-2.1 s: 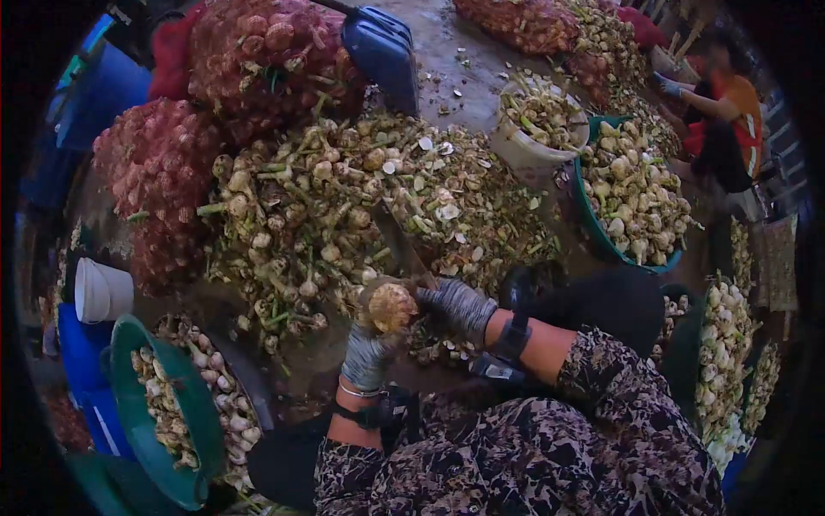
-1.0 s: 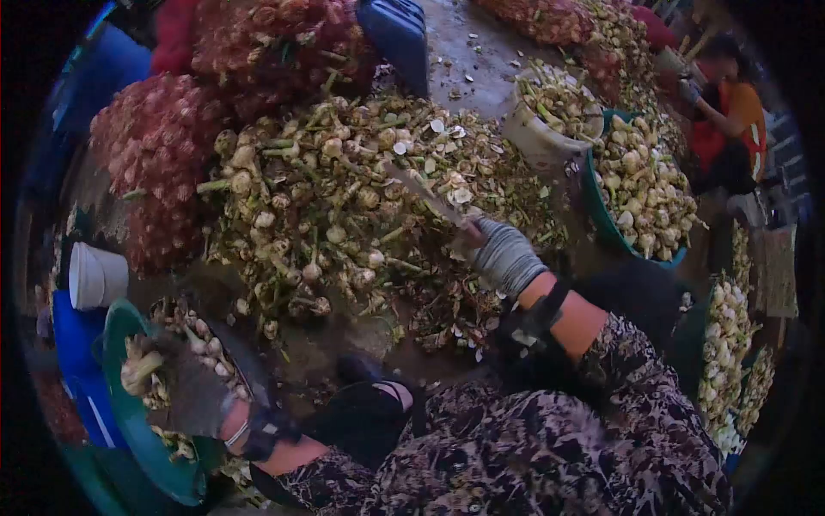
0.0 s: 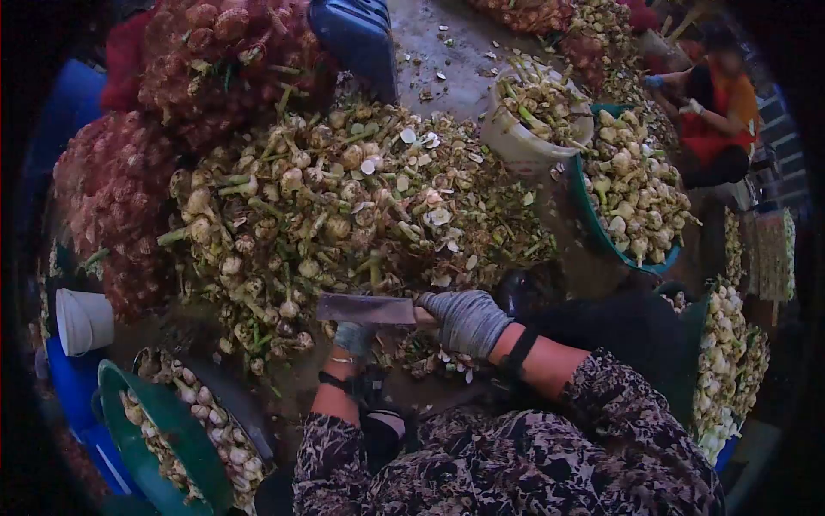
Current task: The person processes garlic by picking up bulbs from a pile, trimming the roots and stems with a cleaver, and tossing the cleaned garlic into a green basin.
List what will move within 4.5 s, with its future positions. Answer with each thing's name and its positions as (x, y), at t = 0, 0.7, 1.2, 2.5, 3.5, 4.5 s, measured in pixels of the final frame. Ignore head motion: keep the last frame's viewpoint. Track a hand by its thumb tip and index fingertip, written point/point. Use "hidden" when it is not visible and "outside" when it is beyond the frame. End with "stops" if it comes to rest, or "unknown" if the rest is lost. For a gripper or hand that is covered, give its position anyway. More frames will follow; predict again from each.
steel cleaver: (371, 310) (402, 261) (362, 394) (374, 268) (347, 314) (363, 326)
small pale garlic bulb: hidden (379, 366) (366, 349) hidden hidden hidden
yellowish garlic bulb: hidden hidden hidden hidden (363, 283) (372, 357)
left hand: (384, 308)/(385, 296) (394, 383)/(363, 338) (381, 365)/(379, 345) (228, 310)/(228, 302) (343, 298)/(355, 295) (380, 373)/(375, 337)
right hand: (433, 320)/(429, 306) (405, 335)/(414, 332) (437, 388)/(430, 363) (419, 303)/(427, 290) (418, 321)/(411, 307) (426, 360)/(426, 338)

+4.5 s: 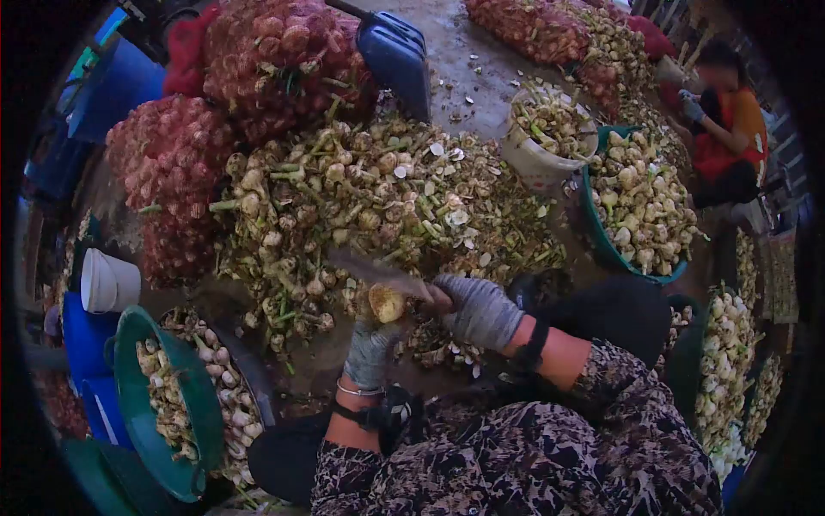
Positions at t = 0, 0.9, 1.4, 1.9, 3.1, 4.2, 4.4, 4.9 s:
steel cleaver: (382, 275) (438, 246) (398, 237) (382, 272) (415, 260) (366, 348) (379, 347) (434, 238)
yellowish garlic bulb: (385, 302) (284, 338) hidden hidden hidden hidden hidden hidden
large round garlic bulb: hidden hidden hidden hidden (392, 308) (381, 312) (384, 315) (322, 343)
left hand: (390, 314)/(390, 287) (275, 345)/(276, 317) (336, 285)/(332, 287) (375, 282)/(378, 280) (398, 317)/(398, 289) (396, 327)/(398, 300) (409, 330)/(411, 304) (283, 328)/(286, 313)
right hand: (430, 311)/(433, 292) (472, 266)/(477, 259) (431, 266)/(439, 261) (426, 285)/(431, 276) (419, 298)/(425, 309) (436, 346)/(427, 329) (439, 327)/(434, 317) (467, 266)/(474, 258)

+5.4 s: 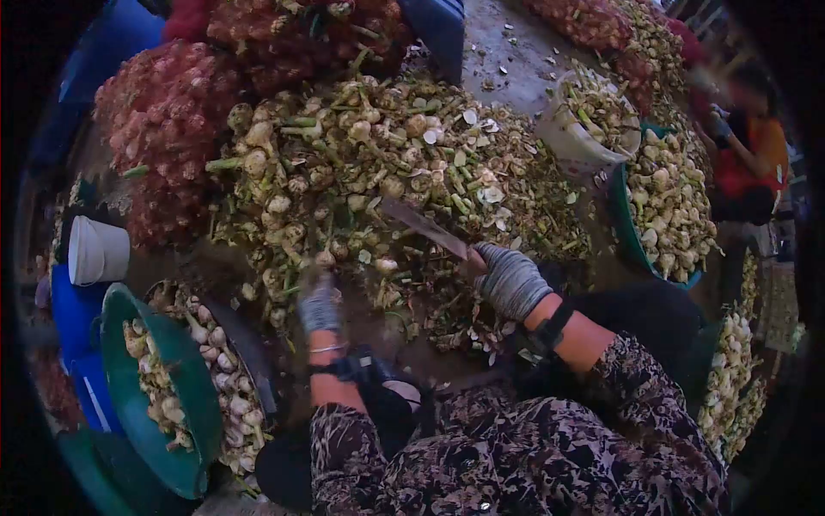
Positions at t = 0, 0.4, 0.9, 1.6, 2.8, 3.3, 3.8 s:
steel cleaver: (425, 228) (422, 246) (393, 312) (470, 231) (435, 232) (425, 235) (428, 260)
pinkish white garlic bulb: hidden hidden (405, 280) (413, 318) hidden hidden hidden
left hand: (323, 269)/(316, 266) (398, 264)/(374, 264) (389, 288)/(403, 274) (441, 329)/(414, 294) (214, 297)/(222, 273) (340, 254)/(324, 258) (423, 288)/(412, 270)
right hand: (468, 263)/(477, 257) (463, 272)/(471, 266) (463, 310)/(462, 298) (481, 286)/(478, 270) (471, 273)/(475, 265) (458, 269)/(467, 259) (479, 280)/(480, 269)

